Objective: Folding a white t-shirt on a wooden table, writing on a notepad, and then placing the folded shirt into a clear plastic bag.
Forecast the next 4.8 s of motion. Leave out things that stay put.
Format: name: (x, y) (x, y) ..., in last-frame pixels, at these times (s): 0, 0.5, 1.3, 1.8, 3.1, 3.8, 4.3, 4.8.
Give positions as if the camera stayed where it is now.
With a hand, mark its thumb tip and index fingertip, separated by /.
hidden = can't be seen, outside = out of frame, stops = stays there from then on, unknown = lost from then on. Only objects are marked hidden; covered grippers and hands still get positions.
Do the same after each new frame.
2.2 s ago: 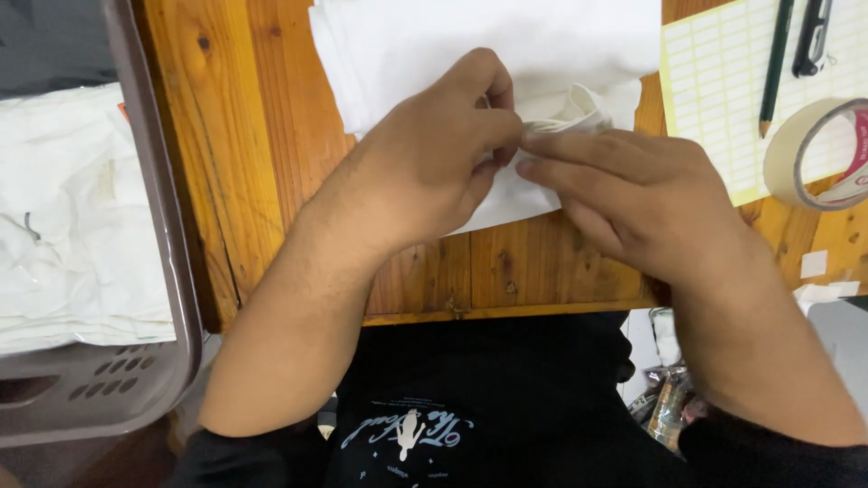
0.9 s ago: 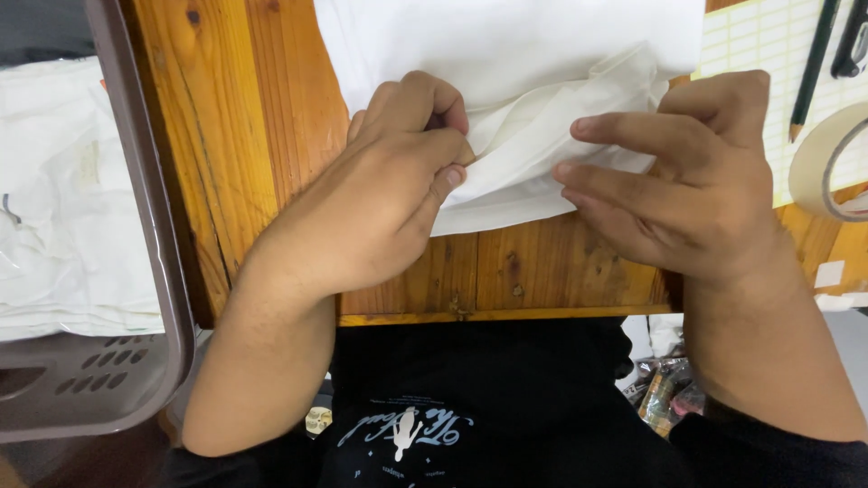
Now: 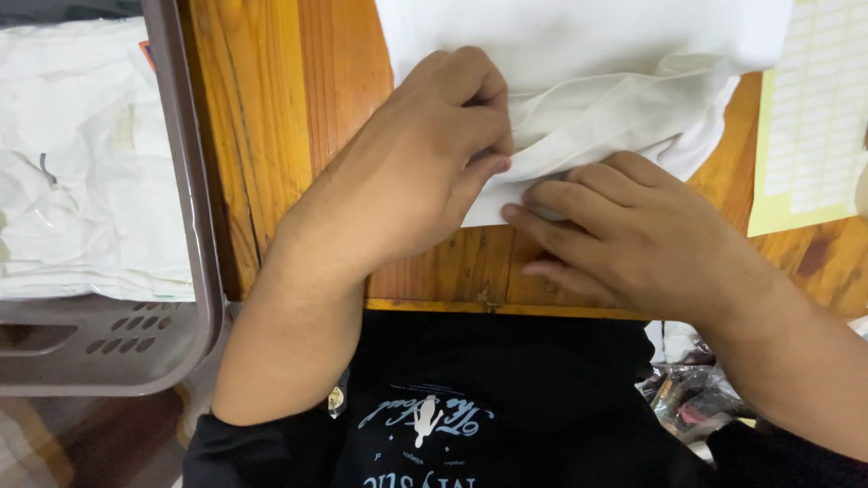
white t-shirt: (576, 54) (576, 58) (577, 63) (578, 52) (574, 33) (575, 15) (583, 17) (574, 20)
left hand: (504, 153)/(492, 163) (493, 185)/(487, 160) (447, 154)/(456, 160) (426, 169)/(507, 150) (559, 211)/(568, 217) (470, 171)/(487, 144) (455, 220)/(470, 223) (443, 245)/(432, 214)
right hand: (523, 267)/(510, 209) (504, 278)/(494, 197) (512, 234)/(522, 190) (581, 171)/(603, 154) (711, 210)/(702, 177) (698, 196)/(689, 138) (685, 208)/(698, 172) (676, 209)/(685, 183)

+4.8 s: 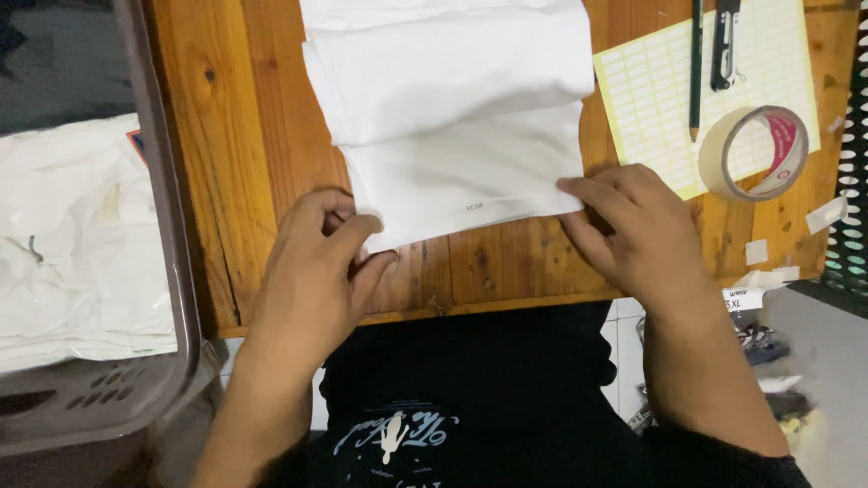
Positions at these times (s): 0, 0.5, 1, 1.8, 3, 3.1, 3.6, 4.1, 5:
white t-shirt: (454, 81) (455, 93) (456, 98) (455, 80) (460, 193) (463, 202) (472, 164) (452, 110) (452, 127)
left hand: (390, 256)/(377, 231) (376, 268)/(377, 215) (371, 264)/(381, 239) (379, 320)/(385, 307) outside outside (334, 169)/(337, 166) (332, 92)/(323, 15) (376, 301)/(365, 243)
right hand: (566, 204)/(563, 183) (550, 241)/(553, 196) (574, 224)/(565, 209) (584, 313)/(568, 296) outside outside (717, 152)/(739, 135) (549, 69)/outside (564, 274)/(575, 166)

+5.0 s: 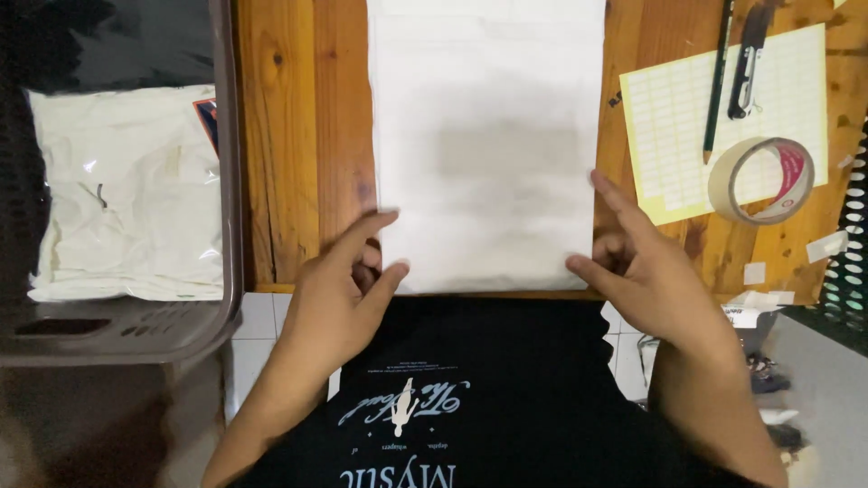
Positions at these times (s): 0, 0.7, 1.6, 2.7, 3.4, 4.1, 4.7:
white t-shirt: (486, 122) (482, 136) (483, 144) (484, 154) (478, 172) (484, 182) (489, 253)
left hand: (400, 271)/(396, 218) (396, 284)/(386, 249) (395, 306)/(406, 287) (387, 325)/(416, 301) (355, 340)/(421, 287) (411, 291)/(436, 242) (399, 387)/(426, 324)
right hand: (572, 266)/(594, 169) (579, 276)/(573, 252) (551, 308)/(553, 279) (562, 323)/(538, 295) (559, 288)/(531, 232) (539, 321)/(508, 264) (611, 395)/(600, 325)

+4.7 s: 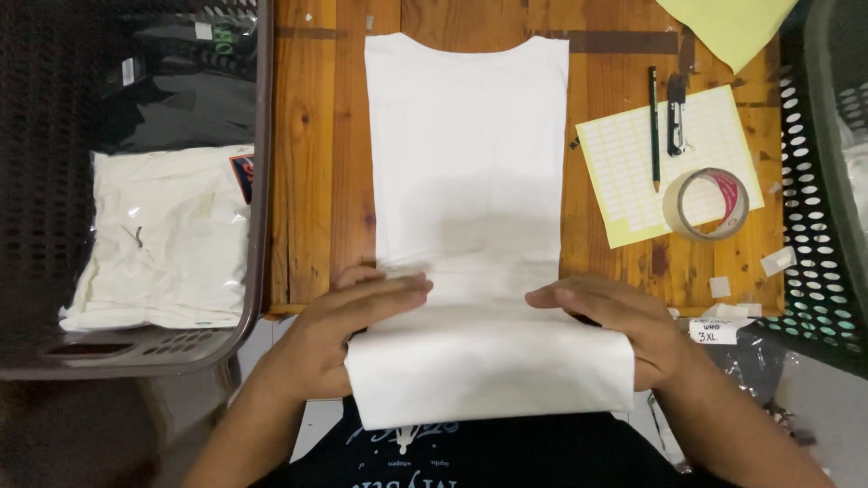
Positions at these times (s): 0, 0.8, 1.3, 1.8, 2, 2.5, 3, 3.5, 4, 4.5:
white t-shirt: (471, 237) (468, 152) (469, 138) (471, 139) (471, 139) (491, 73) (444, 74) (457, 125) (451, 113) (451, 113)
left hand: (399, 354)/(421, 300) (404, 84)/(401, 97) (416, 161)/(388, 110) (456, 185)/(417, 132) (460, 206)/(435, 134) (487, 156)/(494, 141) (381, 136)/(355, 57) (380, 248)/(372, 224) (438, 192)/(418, 141) (433, 196)/(395, 147)
right hand: (582, 356)/(564, 291) (537, 83)/(546, 92) (525, 127)/(553, 73) (492, 178)/(538, 125) (563, 168)/(587, 119) (612, 236)/(627, 220) (590, 90)/(492, 95) (524, 52)/(522, 60) (457, 192)/(469, 139) (468, 208)/(474, 153)

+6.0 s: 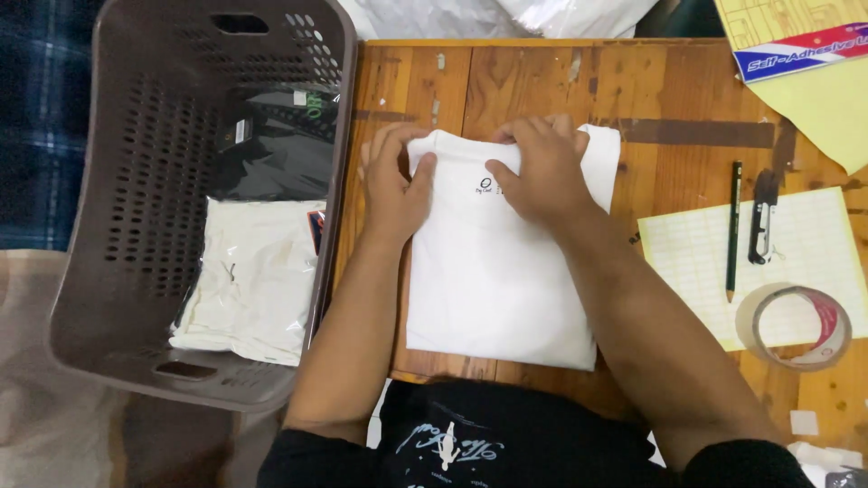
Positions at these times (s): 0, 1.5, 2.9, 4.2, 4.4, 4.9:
white t-shirt: (502, 251) (505, 249) (498, 234) stops
dark green pencil: (734, 230) (734, 230) (734, 230) (712, 220) (770, 221) (820, 370)
left hand: (429, 152)/(428, 134) (401, 143)/(412, 140) (383, 180)/(395, 141) (594, 357)/(642, 338) (641, 392)/(668, 348) (626, 378)/(655, 341)
right hand: (498, 165)/(497, 144) (498, 162)/(478, 166) (511, 278)/(524, 226) (733, 279)/(751, 223) (751, 285)/(756, 268) (712, 334)/(710, 328)

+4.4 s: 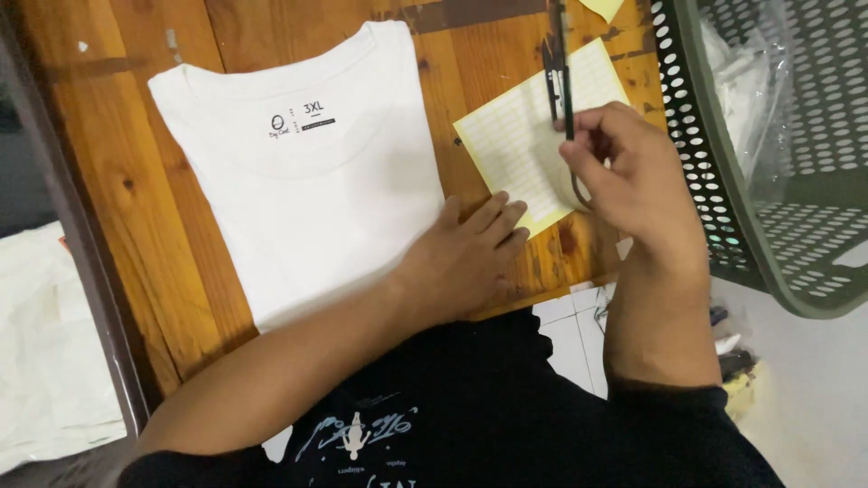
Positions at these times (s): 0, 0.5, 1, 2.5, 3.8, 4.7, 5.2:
dark green pencil: (566, 81) (630, 203) (596, 208) (595, 212) (595, 210) stops
left hand: (512, 283)/(521, 233) (497, 276)/(510, 231) (485, 258)/(498, 232) (489, 267)/(505, 229) stops
right hand: (567, 148)/(566, 130) (551, 206)/(548, 201) (520, 207)/(517, 202) (519, 201)/(518, 199) (524, 200)/(523, 202) stops

